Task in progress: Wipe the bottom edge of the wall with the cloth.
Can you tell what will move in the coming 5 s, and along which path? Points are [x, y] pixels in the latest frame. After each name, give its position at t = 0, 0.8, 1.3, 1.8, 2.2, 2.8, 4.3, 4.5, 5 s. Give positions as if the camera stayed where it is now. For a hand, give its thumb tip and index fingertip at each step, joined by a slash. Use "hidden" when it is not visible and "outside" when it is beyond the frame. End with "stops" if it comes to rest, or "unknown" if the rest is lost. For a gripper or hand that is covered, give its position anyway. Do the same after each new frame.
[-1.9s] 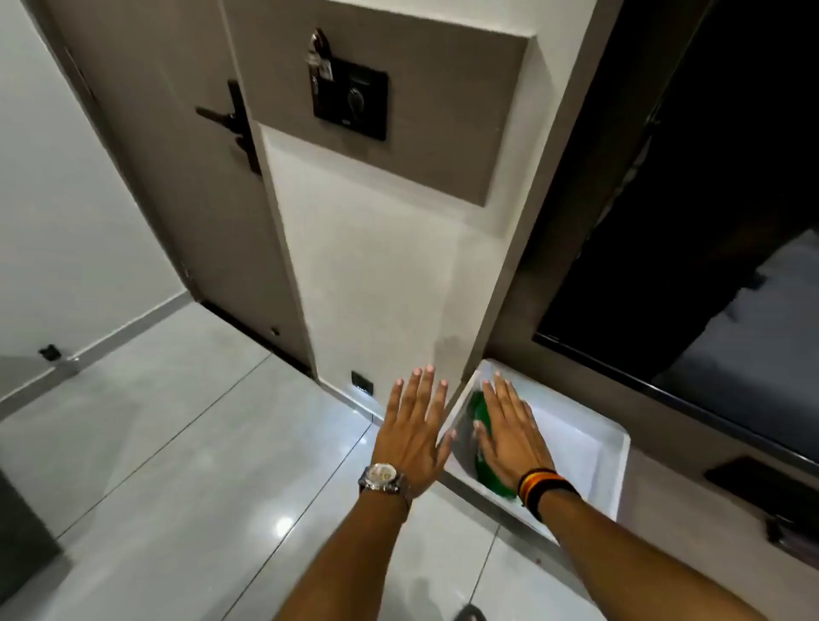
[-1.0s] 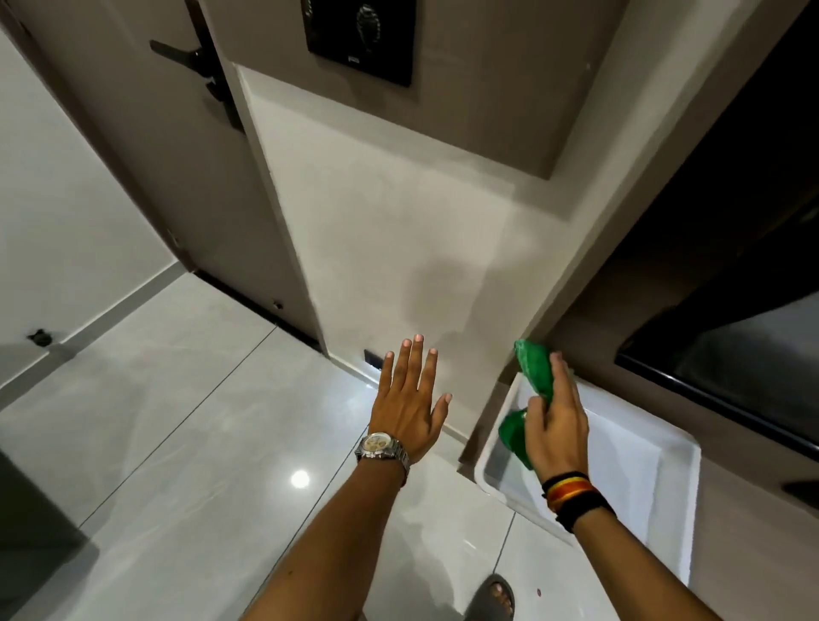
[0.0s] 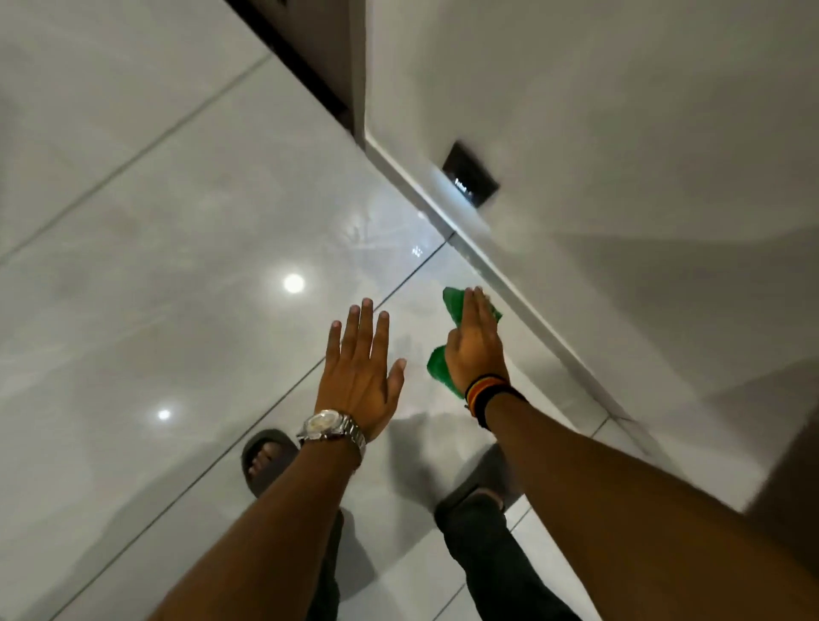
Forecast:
green cloth: [456, 338] [472, 336] [448, 267] [476, 307] [403, 217] [405, 222] [421, 236] [410, 222] [411, 226]
left hand: [401, 359]/[382, 310] [388, 269]/[379, 237] [386, 267]/[379, 236] [364, 240]/[350, 213] stops
right hand: [464, 332]/[473, 288] [448, 342]/[453, 316] [431, 263]/[428, 242] [455, 308]/[464, 285] [386, 218]/[382, 196] [385, 217]/[386, 195] [395, 240]/[404, 215] [387, 223]/[389, 202] [393, 223]/[395, 204]

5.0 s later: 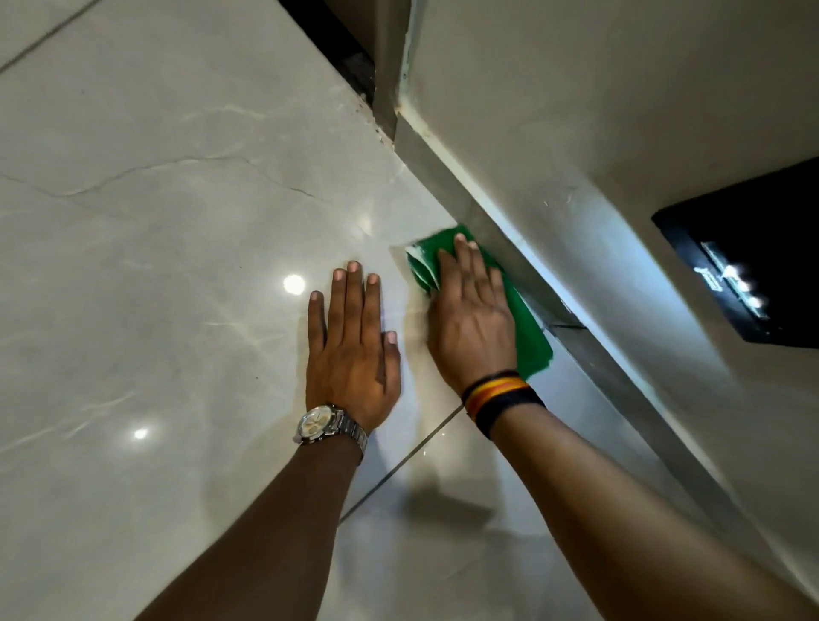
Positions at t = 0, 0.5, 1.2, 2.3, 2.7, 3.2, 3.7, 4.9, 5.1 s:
green cloth: [480, 301] [400, 209] [465, 282] [554, 381] [531, 348] [509, 327] [679, 525] [516, 341] [574, 392]
left hand: [385, 328]/[364, 270] [385, 329]/[360, 275] [386, 330]/[364, 272] [434, 405]/[419, 349] stops
right hand: [444, 295]/[450, 253] [366, 196]/[361, 141] [419, 269]/[426, 233] [533, 379]/[518, 350] [502, 346]/[502, 314] [489, 328]/[478, 295] [649, 554]/[643, 504] [528, 361]/[500, 340] [586, 421]/[555, 385]

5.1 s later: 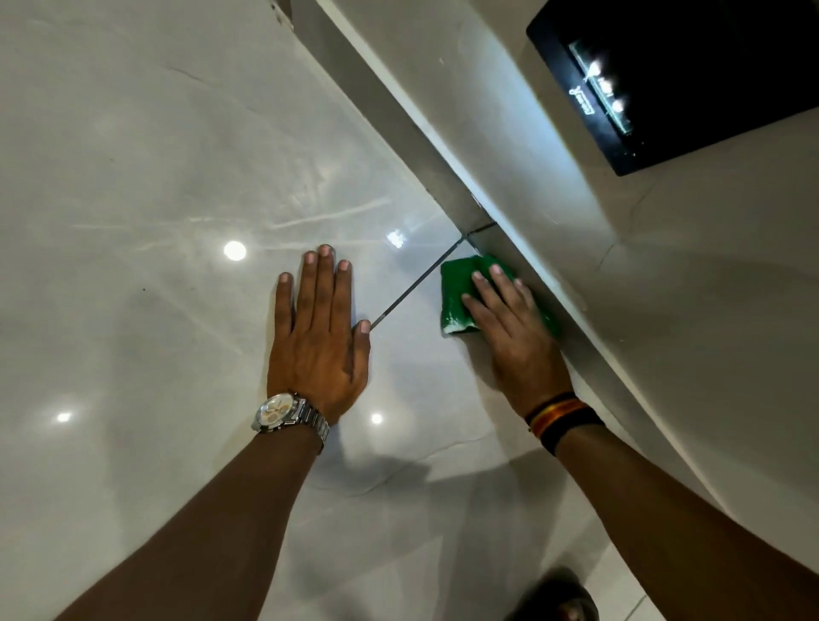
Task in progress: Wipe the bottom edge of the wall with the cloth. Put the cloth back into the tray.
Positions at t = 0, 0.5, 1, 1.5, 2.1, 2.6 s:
green cloth: [493, 301] [503, 318] [480, 297] [599, 508] hidden hidden
left hand: [356, 317]/[332, 258] [356, 319]/[334, 257] [360, 324]/[341, 262] [295, 565]/[284, 454] unknown
right hand: [503, 328]/[475, 296] [481, 346]/[483, 298] [466, 313]/[450, 274] [595, 477]/[574, 472] unknown

